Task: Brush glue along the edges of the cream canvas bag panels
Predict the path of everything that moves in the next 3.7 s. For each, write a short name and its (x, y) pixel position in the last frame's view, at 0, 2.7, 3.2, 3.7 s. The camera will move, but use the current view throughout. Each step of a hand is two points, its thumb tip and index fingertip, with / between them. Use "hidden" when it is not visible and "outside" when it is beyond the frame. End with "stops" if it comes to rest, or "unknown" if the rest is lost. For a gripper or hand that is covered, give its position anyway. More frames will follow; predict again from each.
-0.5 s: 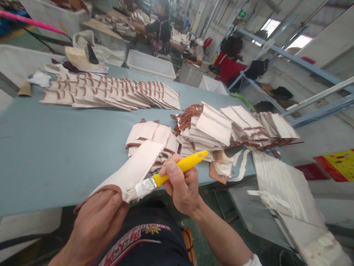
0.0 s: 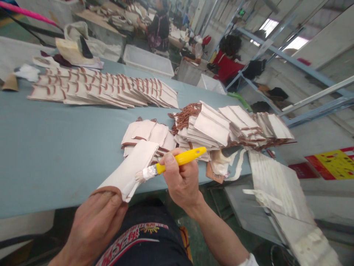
yellow-handled glue brush: (170, 164) (162, 152) (130, 159) (84, 132)
cream canvas bag panel with brown trim: (129, 174) (127, 174) (99, 177) (78, 158)
right hand: (163, 154)/(159, 167) (143, 158)/(144, 152) (113, 161)/(111, 163) (56, 134)/(67, 137)

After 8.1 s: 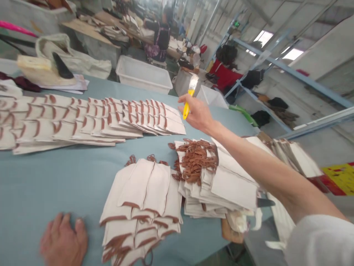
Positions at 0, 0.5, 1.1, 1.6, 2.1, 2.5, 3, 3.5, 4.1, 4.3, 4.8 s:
yellow-handled glue brush: (189, 97) (160, 203) (142, 209) outside outside hidden outside hidden hidden hidden hidden
cream canvas bag panel with brown trim: (145, 186) (145, 186) (133, 181) (109, 228) outside outside outside outside outside outside outside
left hand: (82, 219)/(75, 208) (80, 246)/(83, 228) outside/(100, 254) outside outside outside unknown
right hand: (180, 110)/(178, 104) (153, 212)/(153, 208) (135, 227)/(128, 220) outside outside unknown

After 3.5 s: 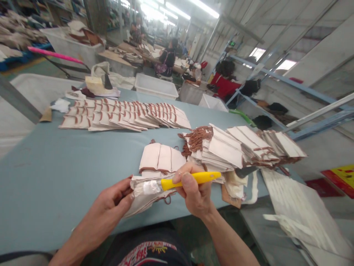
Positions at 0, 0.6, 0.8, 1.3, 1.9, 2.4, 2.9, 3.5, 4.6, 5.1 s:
yellow-handled glue brush: (177, 182) (163, 180) (166, 192) (165, 203) (148, 218) (176, 182) (174, 195) (172, 176) (182, 197) (175, 136)
cream canvas bag panel with brown trim: (147, 197) (147, 202) (143, 207) (146, 203) (145, 190) (135, 191) (133, 190) (129, 190) (129, 193) (156, 176)
left hand: (142, 194)/(147, 187) (139, 204)/(141, 184) (141, 204)/(142, 185) (139, 202)/(136, 188) (145, 196)/(144, 190) (130, 201)/(128, 222) (128, 205)/(128, 225) (126, 207)/(129, 224) (127, 202)/(127, 221) (127, 199)/(131, 194)
right hand: (179, 173)/(169, 184) (161, 181)/(155, 189) (158, 183)/(154, 193) (149, 216)/(154, 207) (131, 223)/(140, 223) (183, 169)/(176, 182) (177, 181)/(170, 197) (171, 166)/(168, 181) (169, 189)/(160, 192) (174, 130)/(167, 137)

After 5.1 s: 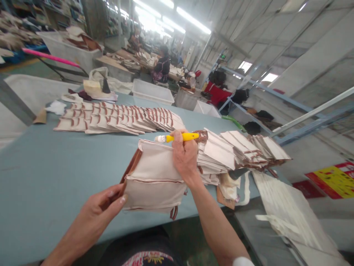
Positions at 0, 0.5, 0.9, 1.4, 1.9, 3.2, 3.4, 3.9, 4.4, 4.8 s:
yellow-handled glue brush: (176, 137) (170, 167) (166, 192) (168, 181) (160, 169) (171, 162) (156, 205) (157, 226) (172, 192) (172, 175)
cream canvas bag panel with brown trim: (155, 177) (139, 199) (138, 197) (139, 198) (148, 200) (148, 197) (137, 197) (140, 193) (143, 201) (153, 203)
left hand: (131, 195)/(134, 192) (134, 201)/(140, 193) (134, 200)/(143, 193) (137, 197)/(145, 193) (139, 194)/(141, 189) (139, 196)/(146, 198) (137, 199)/(142, 198) (139, 197)/(144, 202) (142, 199)/(143, 196) (142, 204)/(144, 190)
right hand: (176, 131)/(168, 138) (168, 157)/(163, 165) (162, 182)/(157, 193) (163, 176)/(158, 185) (158, 161)/(155, 173) (166, 158)/(161, 163) (154, 197)/(149, 205) (144, 218)/(143, 222) (165, 186)/(159, 197) (159, 174)/(156, 182)

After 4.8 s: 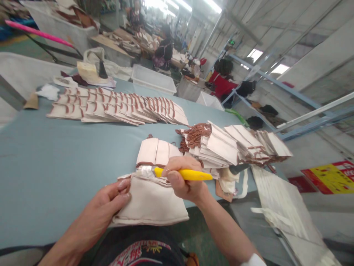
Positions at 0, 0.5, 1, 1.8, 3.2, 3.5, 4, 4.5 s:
yellow-handled glue brush: (173, 174) (155, 164) (158, 156) (160, 207) (191, 173) (170, 178) (174, 173) (166, 198)
cream canvas bag panel with brown trim: (152, 200) (152, 206) (143, 192) (144, 183) (142, 185) (143, 185) (152, 205) (147, 198)
left hand: (139, 201)/(142, 186) (137, 203)/(140, 185) (136, 183)/(143, 178) (138, 199)/(143, 202) (134, 192)/(138, 196) (139, 191)/(141, 188) (142, 203)/(144, 190) (142, 199)/(141, 183)
right hand: (158, 172)/(155, 180) (149, 162)/(146, 169) (158, 153)/(152, 155) (150, 205)/(148, 212) (192, 159)/(186, 175) (174, 170)/(164, 178) (170, 176)/(161, 178) (154, 202)/(154, 201)

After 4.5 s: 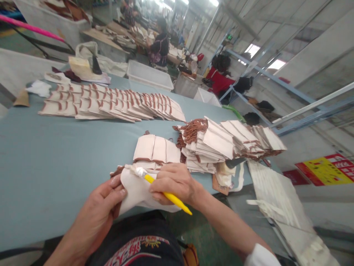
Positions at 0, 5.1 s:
yellow-handled glue brush: (160, 189) (201, 132)
cream canvas bag panel with brown trim: (143, 191) (184, 108)
left hand: (136, 191)/(137, 176) (129, 164)/(126, 164)
right hand: (148, 193)/(148, 193) (194, 138)/(193, 140)

